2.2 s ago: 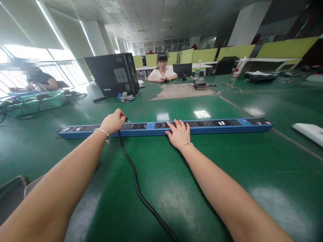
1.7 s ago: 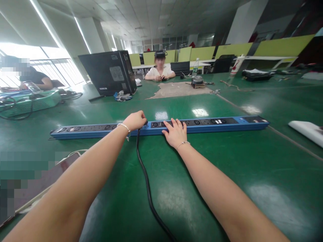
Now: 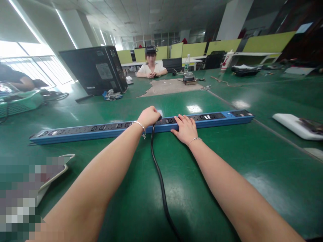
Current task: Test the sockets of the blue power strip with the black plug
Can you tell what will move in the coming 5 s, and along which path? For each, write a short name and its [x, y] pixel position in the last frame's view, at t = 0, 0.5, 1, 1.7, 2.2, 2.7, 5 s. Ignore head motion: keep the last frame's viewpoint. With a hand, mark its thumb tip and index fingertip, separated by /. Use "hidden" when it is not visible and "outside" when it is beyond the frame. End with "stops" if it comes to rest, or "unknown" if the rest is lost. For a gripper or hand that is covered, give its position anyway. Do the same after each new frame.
black plug with cable: [159, 118] [161, 118] [162, 123] [162, 122] [161, 120] [200, 109] [225, 111]
left hand: [158, 116]/[157, 115] [162, 116]/[160, 117] [163, 119]/[162, 117] [158, 128]/[153, 118] stops

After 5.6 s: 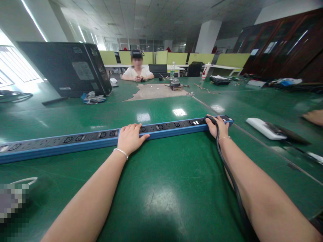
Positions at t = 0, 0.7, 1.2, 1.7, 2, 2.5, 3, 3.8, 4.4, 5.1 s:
black plug with cable: [208, 119] [217, 116] [214, 118] [221, 111] [209, 117] [207, 119] [208, 117] [186, 119] [186, 123] [158, 123]
left hand: [148, 134]/[142, 125] [148, 135]/[141, 125] [149, 134]/[141, 125] [149, 134]/[142, 125] [149, 135]/[142, 125] [148, 135]/[142, 125] [149, 134]/[142, 125] [149, 135]/[142, 125] [144, 136]/[139, 125] [130, 138]/[125, 128]
right hand: [206, 119]/[206, 116] [217, 115]/[215, 113] [214, 118]/[212, 116] [222, 113]/[217, 110] [210, 117]/[210, 112] [208, 119]/[205, 117] [212, 114]/[210, 111] [185, 118]/[183, 116] [185, 122]/[183, 119] [157, 119]/[156, 117]

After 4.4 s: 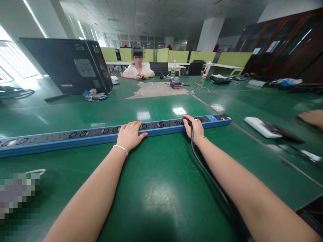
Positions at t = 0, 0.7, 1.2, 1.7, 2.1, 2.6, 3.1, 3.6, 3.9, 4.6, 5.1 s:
black plug with cable: [185, 120] [158, 120] [154, 121] [151, 122] [153, 124] [154, 123] [136, 120] [129, 121] [127, 126] stops
left hand: [145, 132]/[140, 122] [132, 134]/[126, 124] [131, 135]/[126, 124] [132, 135]/[126, 124] [131, 135]/[126, 124] [127, 136]/[118, 124] [129, 136]/[120, 125] [126, 134]/[120, 125] [121, 130]/[120, 125] [131, 132]/[129, 121] [128, 128]/[130, 122]
right hand: [184, 120]/[182, 116] [158, 116]/[156, 114] [151, 118]/[150, 116] [149, 120]/[147, 118] [150, 123]/[149, 120] [152, 121]/[149, 120] [135, 114]/[134, 114] [124, 119]/[124, 119] [123, 123]/[125, 120] [140, 134]/[137, 120] [142, 136]/[140, 124]

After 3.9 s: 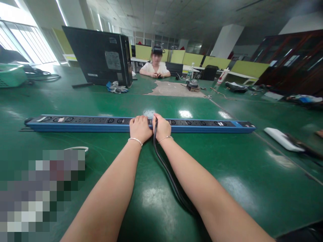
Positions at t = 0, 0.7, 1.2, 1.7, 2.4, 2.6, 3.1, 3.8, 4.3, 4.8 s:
black plug with cable: [156, 120] [157, 121] [157, 121] [122, 111] [127, 119] [128, 120] [128, 119] [153, 117] [156, 121] [156, 121]
left hand: [151, 123]/[148, 119] [160, 126]/[159, 116] [158, 122]/[159, 117] [127, 114]/[125, 108] [130, 122]/[130, 116] [131, 122]/[130, 117] [130, 122]/[130, 116] [157, 120]/[155, 114] [159, 123]/[158, 118] [159, 123]/[158, 118]
right hand: [155, 117]/[153, 114] [167, 130]/[165, 116] [168, 131]/[166, 120] [167, 131]/[165, 120] [167, 131]/[165, 120] [166, 130]/[166, 119] [169, 128]/[173, 119] [169, 128]/[173, 119] [169, 128]/[173, 119] [180, 129]/[185, 117]

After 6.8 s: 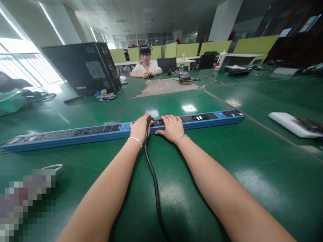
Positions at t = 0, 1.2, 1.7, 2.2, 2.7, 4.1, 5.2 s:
black plug with cable: [150, 120] [153, 122] [152, 124] [163, 111] [189, 115] hidden [212, 114]
left hand: [152, 121]/[152, 117] [151, 127]/[153, 118] [149, 130]/[146, 120] [151, 129]/[146, 120] [152, 129]/[146, 120] unknown
right hand: [154, 130]/[161, 118] [154, 131]/[153, 118] [152, 123]/[148, 120] [163, 111]/[161, 105] [190, 116]/[188, 111] unknown

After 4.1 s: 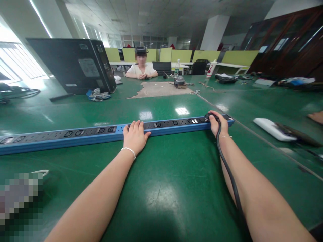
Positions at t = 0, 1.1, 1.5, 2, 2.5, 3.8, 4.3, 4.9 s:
black plug with cable: hidden [207, 118] [218, 115] [214, 117] [214, 118] [206, 118] [195, 115] [185, 118]

